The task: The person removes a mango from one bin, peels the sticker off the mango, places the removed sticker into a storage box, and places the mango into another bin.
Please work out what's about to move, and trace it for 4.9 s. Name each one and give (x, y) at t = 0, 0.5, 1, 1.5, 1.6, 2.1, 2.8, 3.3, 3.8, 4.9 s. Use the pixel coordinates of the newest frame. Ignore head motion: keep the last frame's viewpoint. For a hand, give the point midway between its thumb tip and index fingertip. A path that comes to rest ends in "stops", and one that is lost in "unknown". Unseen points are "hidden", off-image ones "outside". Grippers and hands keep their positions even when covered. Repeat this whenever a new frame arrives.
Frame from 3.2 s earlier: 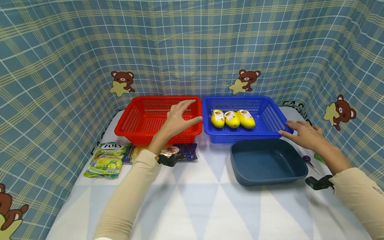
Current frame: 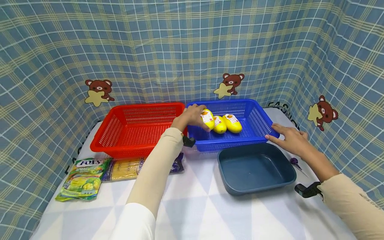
yellow mango: (207, 120) (202, 122) (196, 129) (190, 147) (188, 150) (183, 164) (181, 182) (182, 190) stops
white fruit sticker: (207, 116) (202, 119) (194, 125) (188, 144) (187, 148) (182, 162) (180, 180) (180, 187) stops
left hand: (207, 119) (204, 120) (197, 127) (191, 146) (191, 149) (186, 163) (183, 181) (184, 188) stops
right hand: (268, 131) (268, 131) (269, 131) (269, 131) (269, 131) (269, 131) (270, 130) (270, 130) (264, 129) (202, 171)

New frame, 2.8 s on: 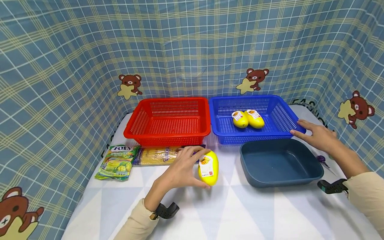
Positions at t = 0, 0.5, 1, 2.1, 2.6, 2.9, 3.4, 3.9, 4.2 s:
yellow mango: (208, 168) (208, 176) stops
white fruit sticker: (206, 166) (206, 174) (207, 175) (206, 174) (207, 174) (207, 174) (207, 174) (205, 173) (204, 170)
left hand: (208, 169) (208, 176) stops
right hand: (295, 126) (295, 126) (290, 124) (227, 160) (214, 176) (213, 178) (212, 181) (209, 180) (208, 176)

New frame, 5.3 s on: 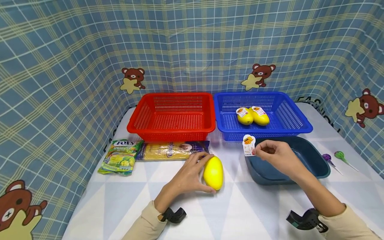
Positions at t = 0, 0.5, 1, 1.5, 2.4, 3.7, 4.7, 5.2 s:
white fruit sticker: (249, 145) (257, 148) (256, 153) stops
right hand: (253, 151) (261, 153) (261, 159) (262, 163) (263, 156) (228, 163) (216, 172) (214, 173)

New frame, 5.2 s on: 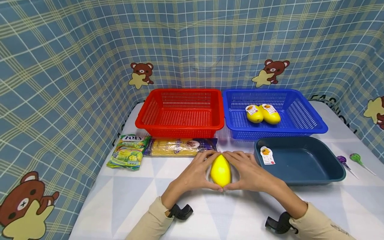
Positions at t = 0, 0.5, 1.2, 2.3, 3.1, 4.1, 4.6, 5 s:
yellow mango: (221, 171) (222, 170) (221, 171) (221, 171) (221, 171) (219, 153) (215, 139) (210, 130)
left hand: (220, 171) (214, 157) (186, 134) (149, 120) (140, 121) stops
right hand: (222, 172) (222, 172) (222, 172) (222, 172) (222, 172) (220, 156) (217, 141) (212, 131)

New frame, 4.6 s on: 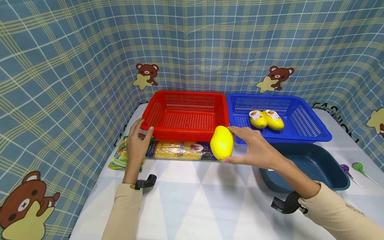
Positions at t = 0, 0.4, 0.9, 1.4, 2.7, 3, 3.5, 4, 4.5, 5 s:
yellow mango: (222, 143) (217, 133) (213, 122) (208, 116) (194, 105) (192, 103) (187, 102) (183, 100) (178, 101) (172, 105)
right hand: (224, 145) (219, 135) (215, 123) (210, 116) (194, 104) (192, 103) (186, 102) (182, 100) (176, 101) (170, 105)

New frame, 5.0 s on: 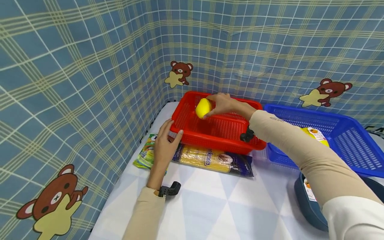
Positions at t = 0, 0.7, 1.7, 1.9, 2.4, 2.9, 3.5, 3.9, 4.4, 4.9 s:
yellow mango: (203, 108) (195, 117) stops
right hand: (203, 108) (194, 115) (203, 109) (207, 106) (228, 111) (251, 124) (277, 136) (292, 142) (307, 147) (321, 151)

